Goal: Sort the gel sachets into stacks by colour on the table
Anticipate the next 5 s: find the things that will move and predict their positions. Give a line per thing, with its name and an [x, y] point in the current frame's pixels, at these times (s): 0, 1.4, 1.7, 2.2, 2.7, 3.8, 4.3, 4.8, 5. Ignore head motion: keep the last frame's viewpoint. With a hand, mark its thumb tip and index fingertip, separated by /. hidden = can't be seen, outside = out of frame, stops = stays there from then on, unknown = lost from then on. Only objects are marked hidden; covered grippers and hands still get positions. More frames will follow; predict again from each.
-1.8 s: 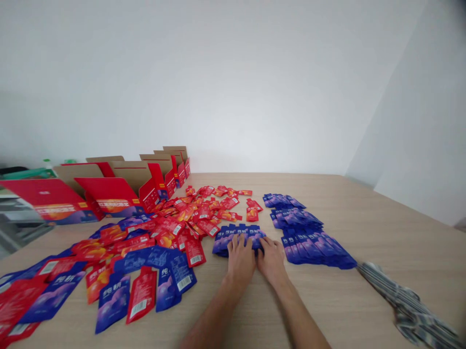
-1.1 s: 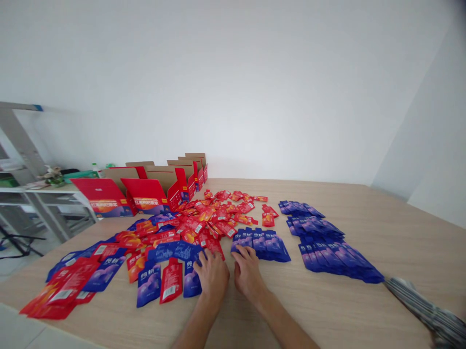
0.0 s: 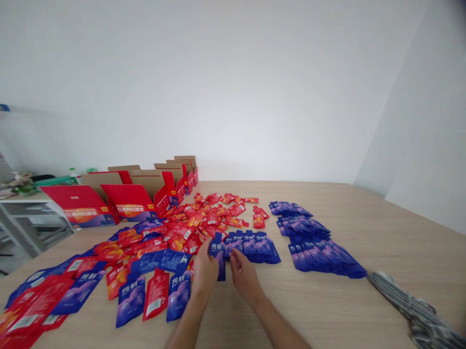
blue gel sachet: [217, 255] [237, 241] [238, 241] [238, 238] hidden hidden hidden hidden hidden
blue gel sachet: [179, 294] [179, 294] [179, 294] [179, 294] [179, 294] [180, 290] [204, 286] [224, 274] [236, 260]
left hand: [211, 258]/[212, 238] [237, 242]/[236, 236] [236, 244]/[237, 241] [249, 248]/[241, 235] [244, 252]/[238, 235] [174, 290]/[174, 273] [200, 257]/[203, 266] [224, 254]/[224, 258] [235, 260]/[231, 255]
right hand: [233, 258]/[230, 250] [260, 248]/[256, 241] [263, 248]/[258, 242] [259, 242]/[263, 235] [254, 244]/[257, 237] [187, 293]/[185, 281] [211, 269]/[209, 276] [228, 266]/[228, 276] [242, 258]/[240, 257]

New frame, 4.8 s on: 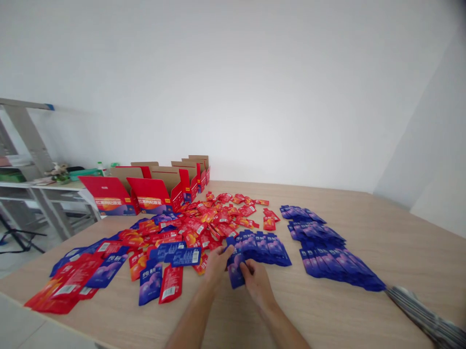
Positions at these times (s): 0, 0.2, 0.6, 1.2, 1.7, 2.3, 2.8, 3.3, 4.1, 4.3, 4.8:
blue gel sachet: [237, 269] [248, 257] [264, 242] [268, 243] [266, 243] hidden hidden hidden hidden hidden hidden
blue gel sachet: [186, 257] [186, 257] [186, 257] [186, 257] [186, 257] [186, 257] [182, 257] [195, 254] [219, 248] [226, 248] [243, 241]
left hand: [237, 251]/[236, 254] [247, 257]/[242, 253] [261, 247]/[262, 240] [268, 252]/[269, 243] [265, 255]/[264, 242] [219, 260]/[218, 246] [201, 255]/[198, 246] unknown
right hand: [241, 262]/[240, 272] [254, 256]/[251, 255] [271, 253]/[269, 243] [277, 252]/[274, 246] [274, 255]/[272, 243] [233, 262]/[230, 247] [220, 263]/[217, 250] [223, 265]/[217, 255] [222, 260]/[222, 250] [230, 257]/[228, 254] [249, 259]/[251, 243]

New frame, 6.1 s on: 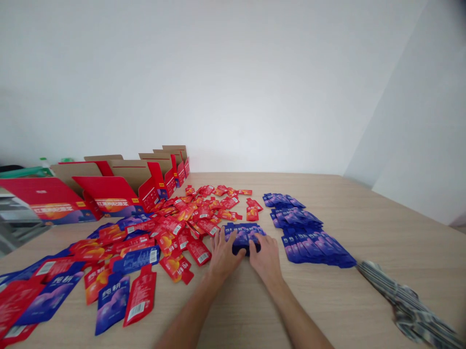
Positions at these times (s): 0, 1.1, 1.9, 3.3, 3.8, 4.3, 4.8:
row of blue sachets: [243, 237] [244, 243] [257, 274] [342, 300] [348, 297] [346, 300] [346, 300]
left hand: [242, 250]/[235, 231] [241, 264]/[240, 238] [255, 306]/[254, 267] [353, 335]/[343, 291] [369, 336]/[350, 290] [358, 323]/[330, 276] [266, 275]/[253, 249]
right hand: [252, 241]/[254, 234] [251, 264]/[250, 239] [272, 307]/[266, 269] [378, 344]/[358, 295] [385, 342]/[362, 292] [370, 327]/[344, 278] [273, 276]/[269, 249]

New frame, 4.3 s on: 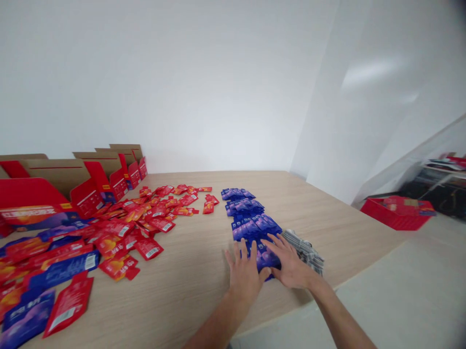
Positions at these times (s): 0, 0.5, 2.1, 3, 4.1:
blue gel sachet: [67, 269] [67, 269] [61, 278] [118, 241] [193, 238]
left hand: [267, 268]/[254, 242] [207, 251]/[198, 233] [102, 257]/[101, 251] [114, 242]/[125, 232] [185, 255]/[194, 244]
right hand: [275, 269]/[264, 241] [214, 252]/[213, 231] [133, 265]/[130, 258] [148, 262]/[145, 251] [197, 241]/[193, 240]

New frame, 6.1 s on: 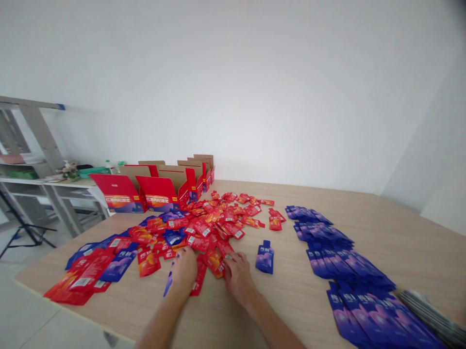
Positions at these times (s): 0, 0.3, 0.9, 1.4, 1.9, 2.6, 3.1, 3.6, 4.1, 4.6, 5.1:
blue gel sachet: [265, 258] [265, 258] [265, 258] [265, 258] [270, 255] [280, 253] [283, 255] stops
blue gel sachet: [172, 278] [204, 268] [256, 250] [254, 252] [258, 252] [269, 252] stops
red gel sachet: [198, 276] [209, 285] [205, 281] stops
blue gel sachet: hidden hidden hidden hidden hidden hidden hidden hidden hidden [180, 231] [188, 224]
left hand: [190, 258]/[190, 253] [207, 248]/[211, 240] [250, 242]/[249, 237] [248, 245]/[248, 238] [262, 268]/[258, 247] [271, 270]/[272, 250] [211, 258]/[214, 241] [179, 247]/[182, 235] [173, 242]/[177, 234] [167, 235]/[172, 230] [169, 241]/[171, 231]
right hand: [229, 267]/[222, 261] [234, 263]/[227, 259] [258, 251]/[258, 242] [262, 267]/[262, 248] [276, 272]/[269, 254] [279, 271]/[272, 251] [218, 281]/[212, 249] unknown

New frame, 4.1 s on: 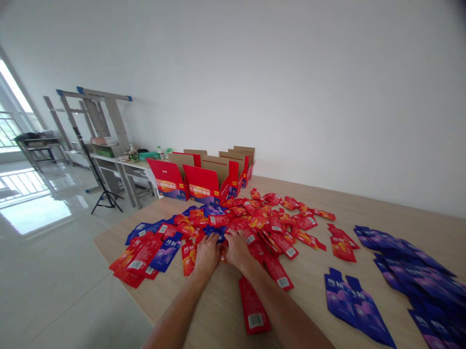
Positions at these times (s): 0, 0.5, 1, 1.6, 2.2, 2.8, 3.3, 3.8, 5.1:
blue gel sachet: [213, 233] [210, 232] [213, 235] [231, 262] [226, 279] stops
blue gel sachet: hidden [222, 231] [232, 227] [255, 271] [244, 280] stops
blue gel sachet: [213, 209] [213, 209] [213, 209] [213, 209] [213, 209] [217, 213] [241, 223] [232, 221] [227, 235]
left hand: [217, 245]/[220, 236] [212, 238]/[217, 232] [214, 245]/[216, 233] [236, 281]/[250, 263] [217, 223]/[219, 215] [215, 215]/[214, 216] [230, 237]/[236, 233] [220, 217]/[220, 213] [200, 246]/[205, 235]
right hand: [228, 246]/[225, 239] [222, 232]/[226, 229] [235, 226]/[232, 228] [262, 248]/[258, 246] [229, 236]/[223, 234] unknown

